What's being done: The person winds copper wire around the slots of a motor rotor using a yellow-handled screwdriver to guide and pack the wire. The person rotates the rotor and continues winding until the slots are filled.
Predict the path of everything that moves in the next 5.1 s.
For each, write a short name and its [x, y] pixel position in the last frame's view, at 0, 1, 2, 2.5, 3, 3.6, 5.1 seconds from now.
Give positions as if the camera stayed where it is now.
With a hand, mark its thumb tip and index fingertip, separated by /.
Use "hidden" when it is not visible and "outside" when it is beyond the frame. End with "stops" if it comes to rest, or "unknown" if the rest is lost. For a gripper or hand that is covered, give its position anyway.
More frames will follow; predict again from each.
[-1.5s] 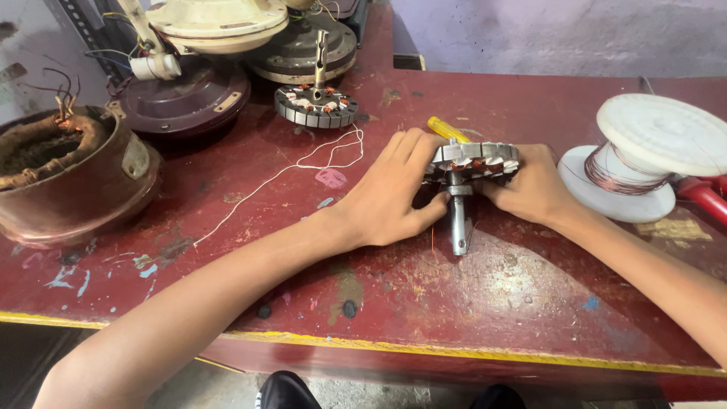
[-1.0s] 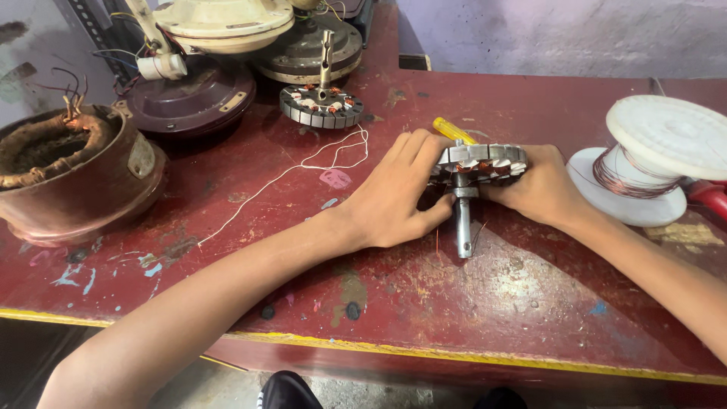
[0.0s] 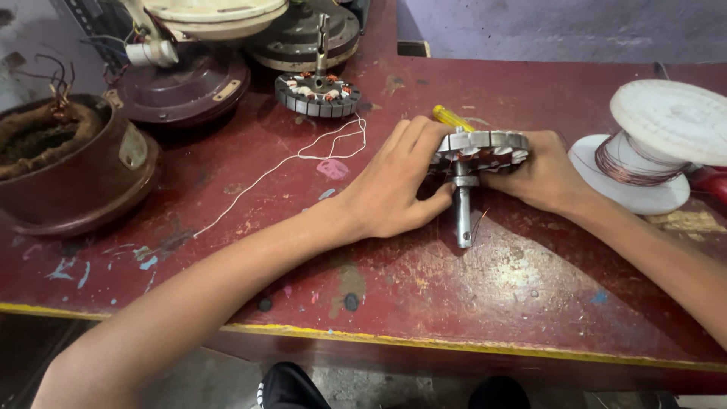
slotted motor rotor with steel shaft: [475, 153] [474, 155] [473, 151] [477, 150] [476, 152] [479, 153] [447, 155]
thin copper wire strand: [438, 231] hidden [457, 197] [439, 225] [444, 219] [464, 235] [546, 127]
left hand: [447, 191]/[451, 132] [446, 190]/[451, 134] [441, 172]/[451, 136] [446, 170]/[462, 128] [450, 184]/[455, 127] [442, 210]/[466, 162] [461, 219]/[431, 218]
right hand: [482, 176]/[476, 155] [487, 180]/[483, 161] [467, 203]/[474, 198] [448, 206]/[443, 193] [441, 249]/[440, 251] [476, 244]/[485, 250] [585, 102]/[600, 106]

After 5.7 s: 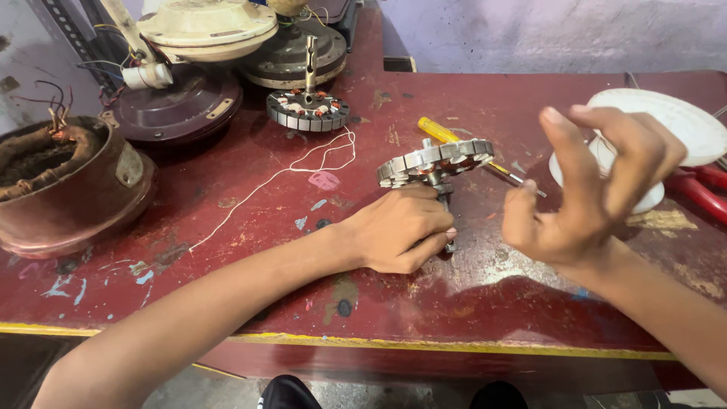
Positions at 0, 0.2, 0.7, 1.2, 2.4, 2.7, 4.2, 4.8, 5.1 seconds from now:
thin copper wire strand: [502, 167] [491, 180] [459, 219] [483, 171] [563, 124] hidden [478, 178] [511, 143] [520, 137]
left hand: [448, 240]/[432, 237] [448, 238]/[438, 234] [452, 235]/[434, 232] [456, 224]/[440, 228] [461, 228]/[441, 225] [464, 227]/[448, 222] [465, 234]/[457, 211] stops
right hand: [528, 175]/[540, 122] [473, 222]/[458, 195] [465, 206]/[490, 210] [517, 148]/[516, 163] [627, 92]/[617, 97] [602, 82]/[613, 65] [494, 159]/[516, 152] [545, 120]/[557, 125] [557, 114]/[569, 114]

